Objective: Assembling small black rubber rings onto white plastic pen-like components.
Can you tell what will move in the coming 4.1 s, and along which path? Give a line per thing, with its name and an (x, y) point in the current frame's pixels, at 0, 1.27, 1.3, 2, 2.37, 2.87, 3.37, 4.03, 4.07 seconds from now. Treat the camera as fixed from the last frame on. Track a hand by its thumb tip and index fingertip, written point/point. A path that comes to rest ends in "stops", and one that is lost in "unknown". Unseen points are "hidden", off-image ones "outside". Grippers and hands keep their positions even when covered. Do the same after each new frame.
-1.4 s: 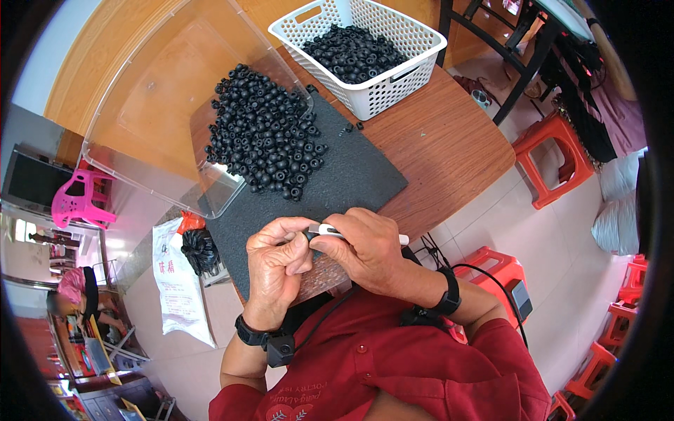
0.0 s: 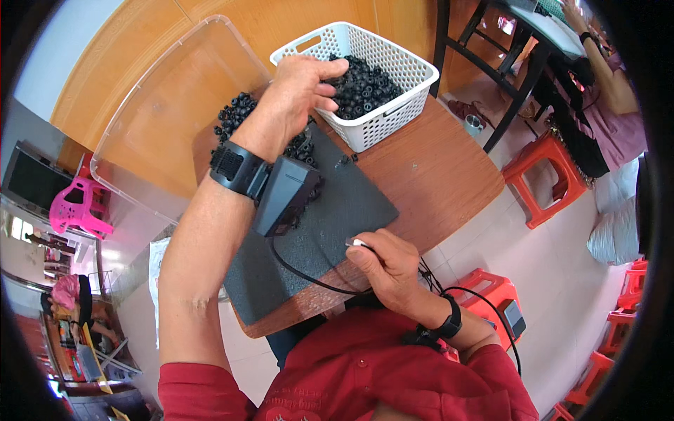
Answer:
white utility knife: (362, 245) (335, 264) (334, 263) (333, 263) (317, 258) (312, 259) (303, 259) (304, 266) (303, 266)
black rubber ring: hidden (261, 227) (261, 226) (275, 244) (278, 256) (286, 266) (284, 264) (287, 271) (287, 271)
left hand: (341, 67)/(330, 73) (267, 231)/(259, 224) (268, 230)/(260, 223) (283, 246)/(277, 246) (263, 244)/(280, 248) (280, 267)/(288, 255) (276, 265)/(284, 256) (277, 271)/(285, 257) (278, 272)/(285, 258)
right hand: (349, 252)/(357, 246) (321, 272)/(330, 266) (321, 272)/(330, 266) (321, 271)/(330, 265) (305, 267)/(314, 261) (298, 266)/(302, 260) (301, 263)/(302, 257) (294, 274)/(305, 266) (293, 276)/(304, 267)

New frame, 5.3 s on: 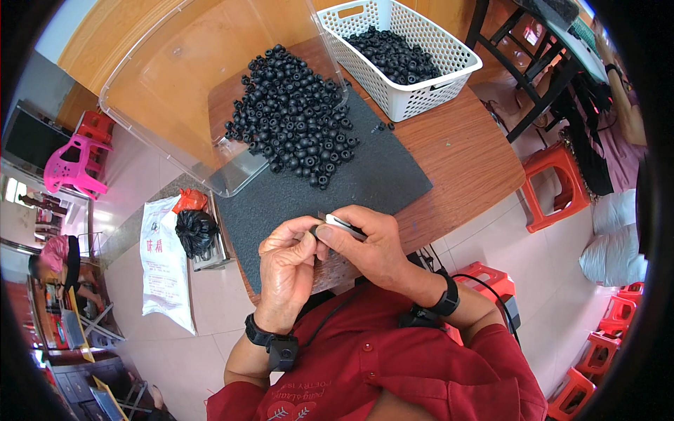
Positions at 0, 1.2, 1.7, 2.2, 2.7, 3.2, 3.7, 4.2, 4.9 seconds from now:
black rubber ring: hidden hidden hidden hidden (282, 182) (295, 190) (291, 197) (307, 226) (312, 229)
left hand: (310, 234)/(315, 219) (277, 179)/(266, 172) (287, 189)/(281, 184) (284, 185)/(280, 172) (295, 191)/(286, 178) (299, 199)/(290, 188) (300, 200)/(291, 195) (308, 231)/(310, 216) unknown
right hand: (325, 233)/(327, 228) (330, 232)/(340, 231) (329, 235)/(334, 230) (330, 238)/(335, 230) (329, 239)/(335, 232) (328, 239)/(333, 234) (330, 239)/(337, 232) (336, 227)/(338, 219) (330, 234)/(341, 232)

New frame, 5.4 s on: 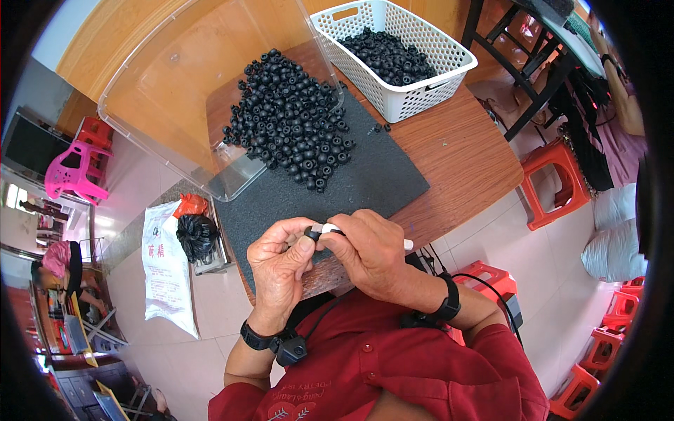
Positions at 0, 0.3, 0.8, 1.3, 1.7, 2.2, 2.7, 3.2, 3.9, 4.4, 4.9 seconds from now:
white utility knife: (334, 229) (335, 234) (335, 231) (342, 230) (346, 228) (354, 220) (394, 211) (383, 214) (366, 224) (358, 227) (338, 223)
black rubber ring: hidden hidden hidden hidden hidden hidden hidden hidden hidden (269, 198) (293, 222)
left hand: (310, 237)/(312, 224) (312, 240)/(313, 227) (310, 234)/(322, 227) (314, 235)/(330, 228) (312, 238)/(318, 223) (309, 225)/(324, 223) (385, 42)/(379, 50) (259, 153)/(259, 147) (274, 170)/(269, 156) (270, 202)/(269, 190) (291, 226)/(298, 212)
right hand: (325, 238)/(338, 234) (322, 245)/(337, 229) (325, 240)/(340, 228) (330, 247)/(341, 243) (328, 235)/(335, 233) (339, 224)/(342, 221) (377, 214)/(380, 211) (368, 219)/(371, 216) (350, 232)/(354, 225) (346, 236)/(350, 227) (330, 232)/(334, 226)

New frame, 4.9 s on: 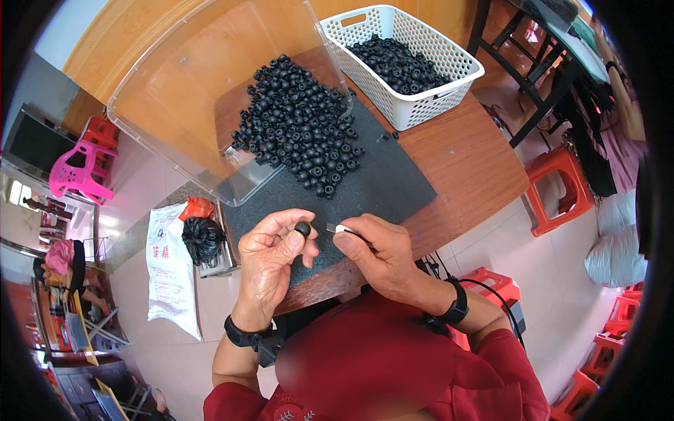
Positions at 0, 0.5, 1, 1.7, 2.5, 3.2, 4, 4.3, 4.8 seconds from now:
white utility knife: (347, 230) (340, 240) (338, 241) (338, 251) (346, 245) (342, 242) stops
black rubber ring: (302, 229) (315, 247) (316, 247) (317, 251) (318, 254) (321, 251) stops
left hand: (300, 233)/(307, 219) (314, 254)/(316, 235) (316, 252)/(318, 235) (314, 258)/(321, 243) (325, 264)/(323, 244) (317, 258)/(322, 242) (320, 255)/(321, 239) stops
right hand: (339, 240)/(342, 234) (333, 250)/(339, 244) (331, 251)/(342, 247) (328, 260)/(339, 245) (329, 257)/(333, 250) (338, 250)/(343, 244) stops

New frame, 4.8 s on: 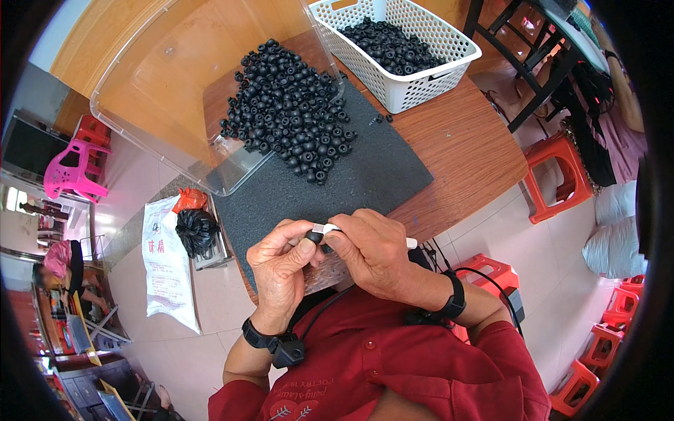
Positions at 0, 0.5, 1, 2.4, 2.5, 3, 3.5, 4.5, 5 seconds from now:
white utility knife: (333, 229) (332, 230) (337, 224) (355, 218) (354, 219) (351, 218) (340, 210) (335, 231) (335, 229)
black rubber ring: hidden hidden hidden hidden hidden (286, 165) (296, 208) (312, 235) (314, 233)
left hand: (312, 243)/(311, 225) (314, 242)/(313, 224) (311, 238)/(312, 221) (282, 171)/(278, 170) (290, 171)/(282, 165) (292, 168)/(285, 166) (296, 211)/(296, 199) (314, 241)/(312, 224) (315, 238)/(312, 221)
right hand: (331, 236)/(339, 233) (330, 236)/(342, 237) (330, 233)/(341, 230) (342, 225)/(347, 221) (341, 226)/(347, 222) (338, 224)/(344, 222) (336, 219)/(340, 213) (327, 239)/(340, 231) (325, 240)/(339, 226)

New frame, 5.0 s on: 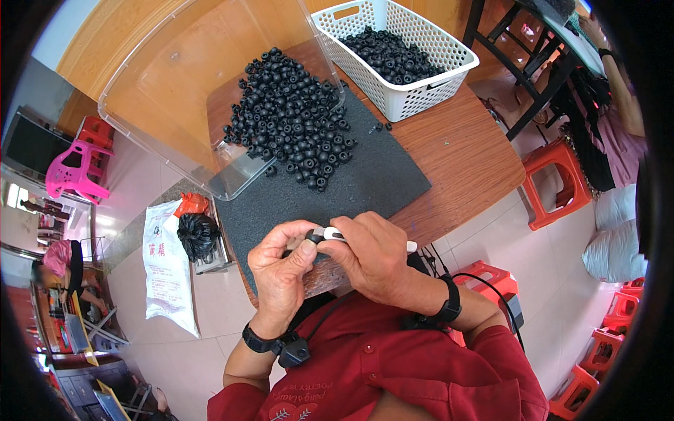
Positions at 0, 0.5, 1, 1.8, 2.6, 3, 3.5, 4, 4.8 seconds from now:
white utility knife: (335, 234) (335, 235) (342, 224) (388, 207) (369, 217) (365, 221) (334, 212) (318, 215) (320, 217)
black rubber ring: (271, 171) (271, 171) (271, 171) (271, 171) (271, 171) (272, 172) (277, 208) (287, 215) (291, 223)
left hand: (315, 242)/(313, 226) (314, 240)/(322, 231) (314, 240)/(320, 226) (354, 87)/(354, 95) (262, 184)/(261, 171) (274, 181)/(272, 166) (284, 213)/(292, 205) (286, 223)/(299, 211) (289, 227)/(301, 210)
right hand: (324, 244)/(339, 230) (325, 244)/(344, 238) (332, 235)/(338, 230) (372, 211)/(374, 208) (354, 224)/(360, 220) (350, 226)/(356, 223) (329, 221)/(334, 215) (311, 224)/(320, 218) (313, 227)/(325, 227)

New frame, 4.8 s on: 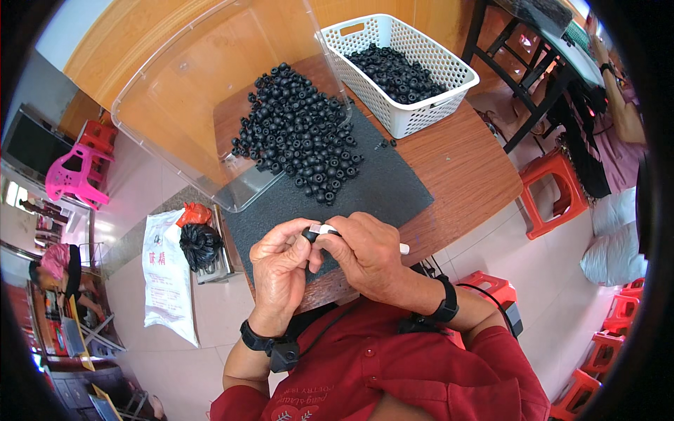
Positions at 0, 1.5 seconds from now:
left hand: (302, 239)/(312, 222) (311, 241)/(323, 232)

